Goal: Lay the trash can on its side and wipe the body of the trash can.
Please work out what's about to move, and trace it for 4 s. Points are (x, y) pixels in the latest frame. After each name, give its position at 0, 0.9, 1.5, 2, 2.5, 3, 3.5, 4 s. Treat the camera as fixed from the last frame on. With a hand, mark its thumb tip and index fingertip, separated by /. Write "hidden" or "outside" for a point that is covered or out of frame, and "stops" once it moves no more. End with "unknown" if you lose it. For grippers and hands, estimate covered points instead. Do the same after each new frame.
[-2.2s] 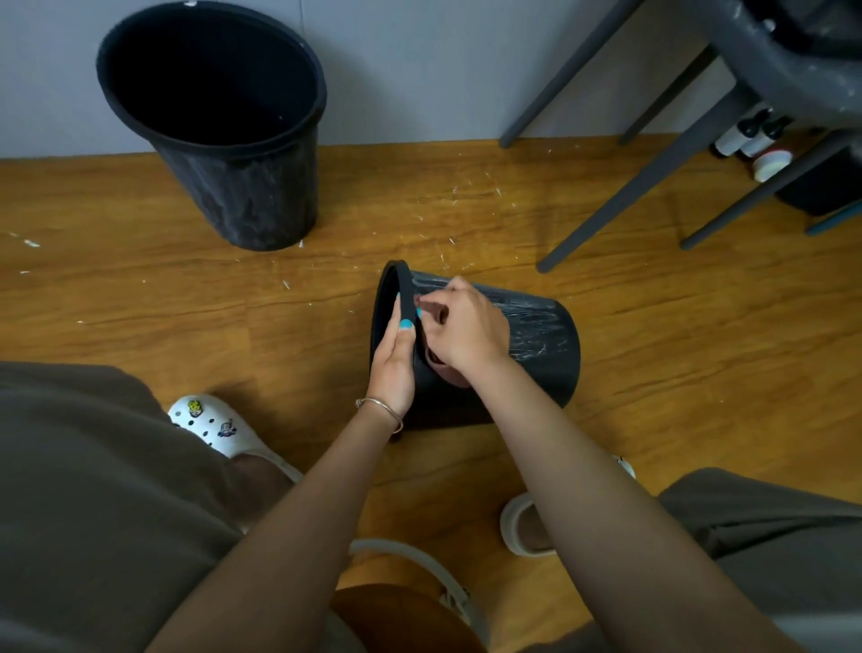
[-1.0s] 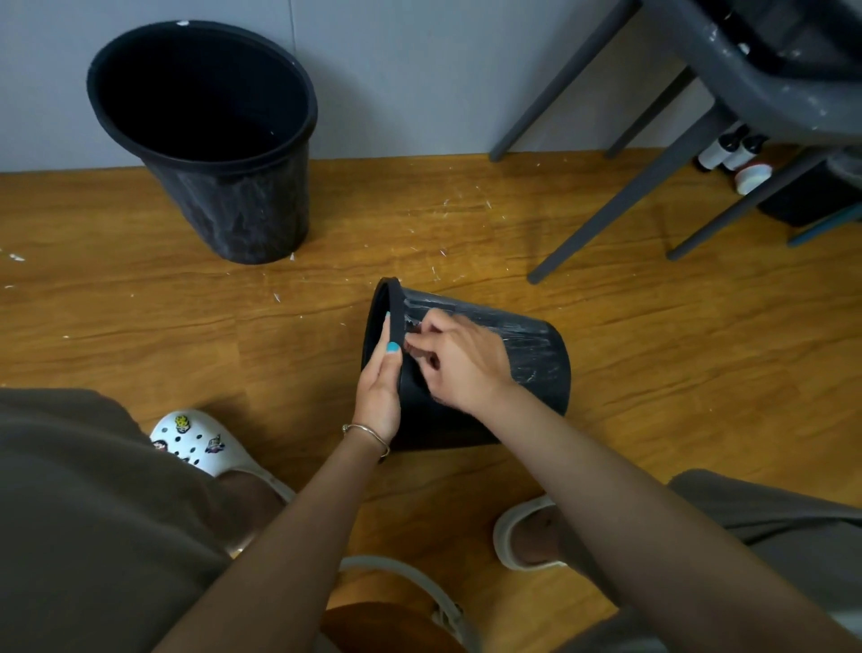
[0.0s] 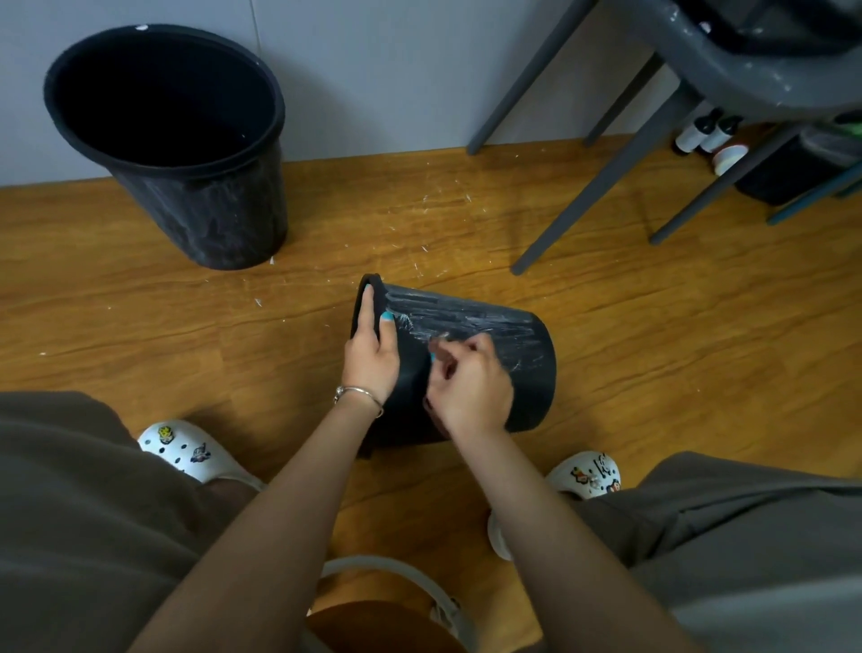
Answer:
black plastic trash can: (453, 365) (454, 366) (449, 368) (450, 370) (447, 371) (451, 372) (451, 378) (434, 371)
brown cloth: (438, 388) (426, 390) (504, 391) (514, 388) (500, 388) (540, 380) (546, 377) (521, 383)
left hand: (386, 317)/(366, 284) (383, 311)/(366, 277) (380, 316)/(363, 281) (381, 320)/(362, 284) (376, 324)/(359, 287) (378, 323)/(358, 288) (378, 328)/(354, 295) (374, 361)/(348, 322)
right hand: (434, 357)/(439, 342) (415, 390)/(416, 371) (499, 371)/(500, 358) (517, 368)/(521, 358) (494, 373)/(496, 362) (546, 353)/(548, 352) (551, 344)/(553, 343) (524, 356)/(529, 349)

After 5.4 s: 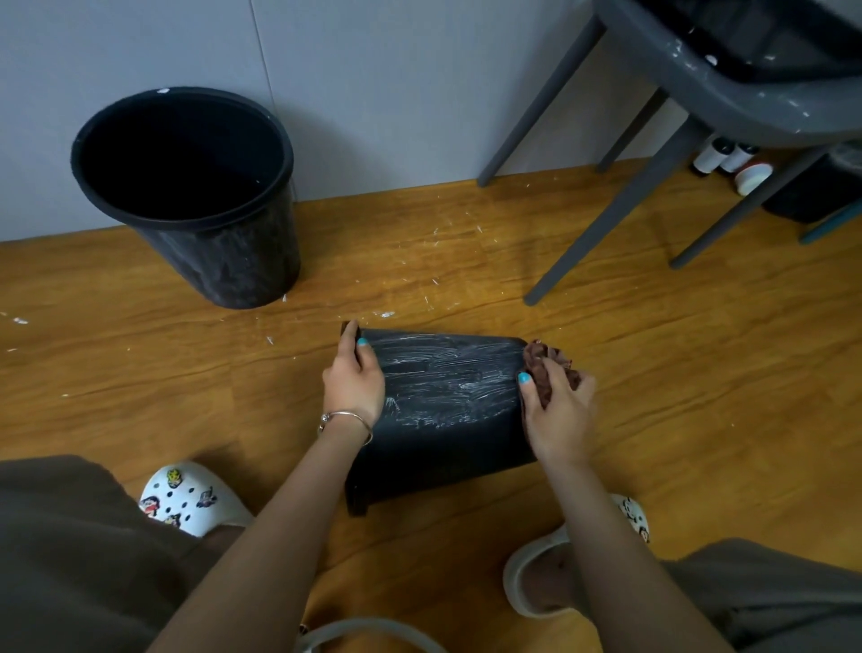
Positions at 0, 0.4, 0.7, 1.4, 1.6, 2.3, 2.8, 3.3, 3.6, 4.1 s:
brown cloth: (547, 373) (535, 380) (535, 390) (527, 395) (531, 424) (527, 415) (526, 411) (500, 406) (511, 409) (448, 431)
right hand: (527, 378)/(545, 362) (526, 377)/(541, 366) (532, 382)/(544, 370) (525, 397)/(535, 380) (518, 388)/(520, 398) (540, 383)/(540, 377) (521, 381)/(530, 377) (498, 382)/(508, 379) (510, 383)/(520, 378) (445, 413)/(453, 410)

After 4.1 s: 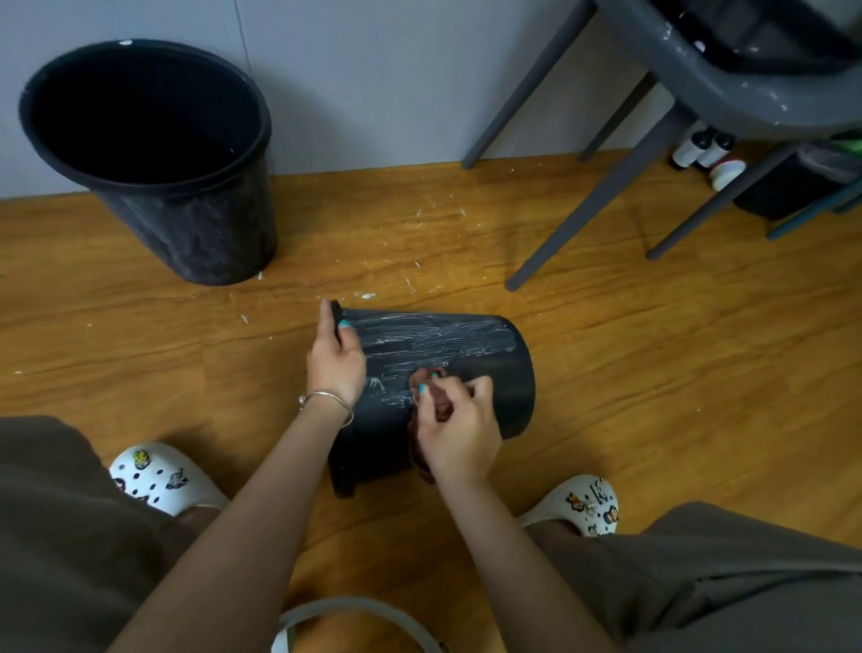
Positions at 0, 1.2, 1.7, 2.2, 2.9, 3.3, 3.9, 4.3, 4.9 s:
brown cloth: (430, 412) (384, 390) (381, 404) (385, 418) (378, 394) (386, 414) (389, 416) (394, 406) (423, 411)
left hand: (345, 327)/(321, 294) (344, 341)/(324, 305) (340, 333)/(323, 307) (345, 331)/(325, 298) (338, 332)/(323, 306) (340, 325)/(326, 298) (340, 335)/(323, 306) (343, 347)/(322, 319) (343, 339)/(322, 313)
right hand: (427, 394)/(434, 390) (356, 359)/(356, 347) (363, 395)/(361, 373) (366, 424)/(369, 402) (359, 374)/(359, 356) (368, 405)/(370, 386) (371, 409)/(371, 387) (379, 386)/(377, 367) (410, 410)/(414, 394)

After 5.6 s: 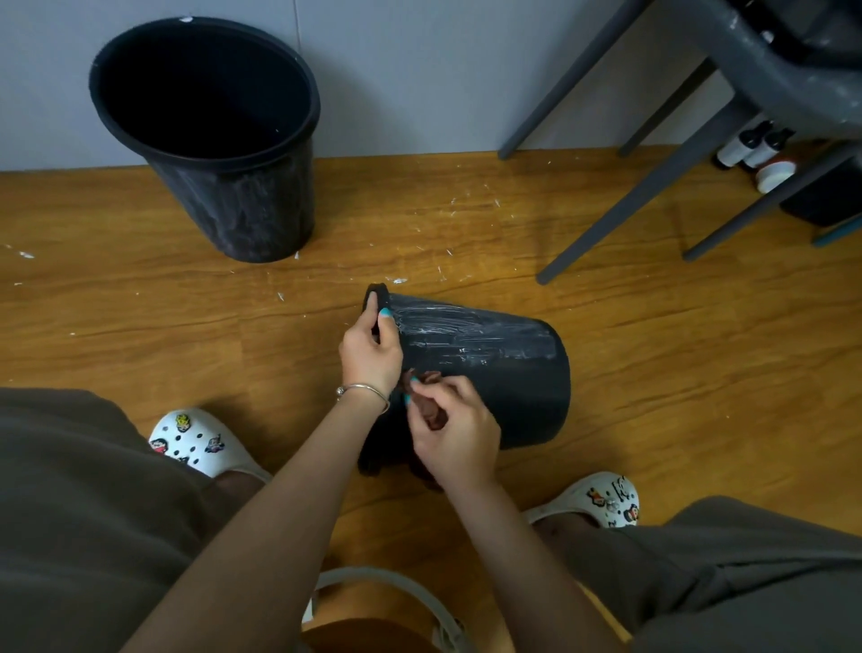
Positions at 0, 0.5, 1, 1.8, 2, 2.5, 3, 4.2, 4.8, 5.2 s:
black plastic trash can: (462, 378) (465, 380) (471, 384) (469, 379) (469, 382) (470, 386) (470, 387) (464, 360) (463, 367) (466, 372)
brown cloth: (427, 416) (526, 365) (510, 371) (470, 373) (488, 382) (496, 383) (472, 387) (424, 337) (422, 347) (439, 415)
left hand: (383, 313)/(369, 291) (389, 312)/(374, 290) (402, 320)/(374, 291) (395, 314)/(370, 287) (397, 316)/(373, 289) (400, 316)/(378, 288) (402, 312)/(383, 285) (393, 325)/(380, 292) (395, 340)/(381, 302) (405, 346)/(381, 301)
right hand: (410, 404)/(412, 386) (525, 341)/(538, 319) (507, 353)/(519, 363) (463, 366)/(472, 377) (485, 378)/(492, 382) (490, 381)/(503, 379) (470, 373)/(478, 369) (401, 311)/(400, 306) (402, 311)/(406, 309) (421, 393)/(424, 385)

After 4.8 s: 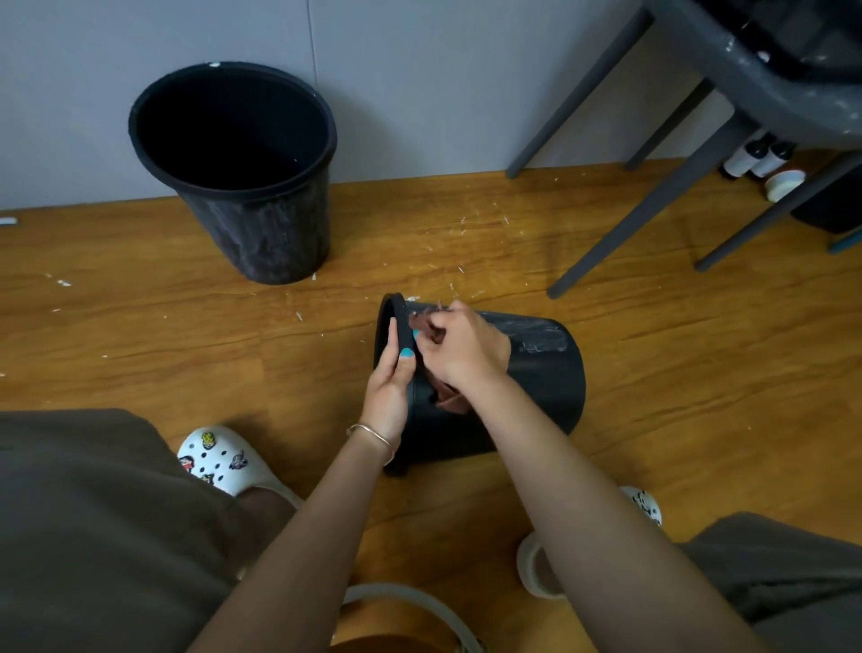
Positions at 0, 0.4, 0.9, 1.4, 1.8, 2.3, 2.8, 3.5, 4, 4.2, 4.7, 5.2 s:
black plastic trash can: (478, 381) (481, 386) (487, 398) (488, 402) (488, 402) (490, 398) (487, 398) (485, 398) (480, 404) (481, 407) stops
brown cloth: (438, 362) (457, 429) (501, 371) (503, 394) (611, 365) (565, 376) (583, 411) (568, 381) (562, 403) (552, 408) (539, 430) (546, 425)
left hand: (412, 356)/(398, 319) (422, 361)/(398, 318) (433, 338)/(398, 306) (433, 348)/(401, 311) (434, 348)/(399, 313) (432, 349)/(399, 311) (433, 344)/(399, 308) (412, 309)/(396, 306) (406, 325)/(383, 311) (405, 334)/(384, 315) stops
right hand: (418, 327)/(421, 326) (439, 407)/(441, 400) (498, 386)/(556, 320) (506, 376)/(557, 366) (607, 360)/(630, 333) (582, 360)/(609, 375) (593, 429)/(600, 369) (557, 376)/(587, 359) (558, 375)/(584, 364) (557, 376)/(578, 371) (542, 399)/(547, 381) (560, 388)/(573, 376)

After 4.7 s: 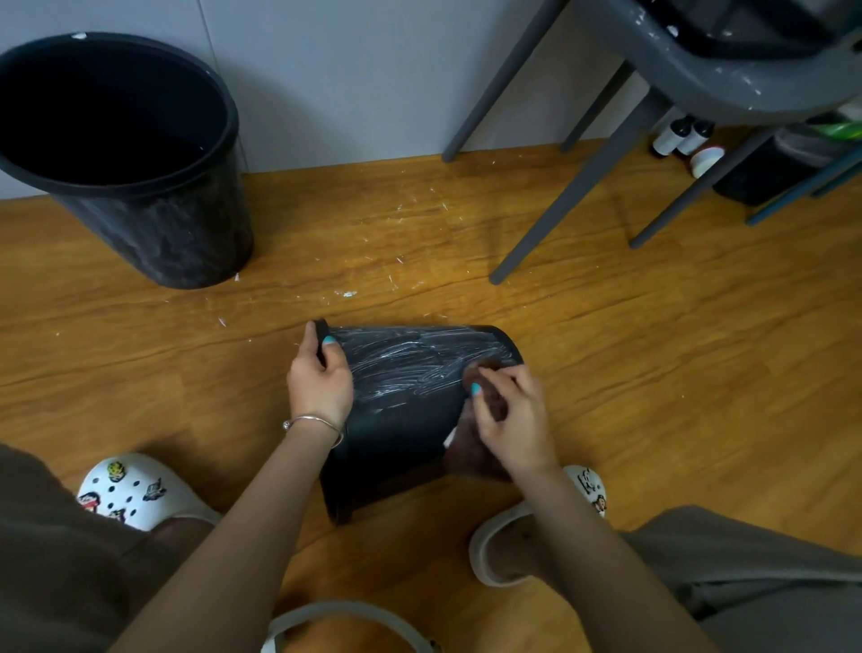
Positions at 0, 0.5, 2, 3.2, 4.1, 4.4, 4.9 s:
brown cloth: (478, 424) (484, 418) (434, 429) (382, 431) (385, 419) (379, 458) (385, 457)
left hand: (328, 339)/(303, 321) (326, 343)/(305, 324) (328, 346)/(313, 325) (327, 360)/(314, 335) stops
right hand: (479, 392)/(484, 373) (496, 379)/(510, 365) (442, 392)/(451, 381) (344, 374)/(338, 359) (341, 364)/(335, 356) (349, 415)/(343, 401) (348, 401)/(341, 388)

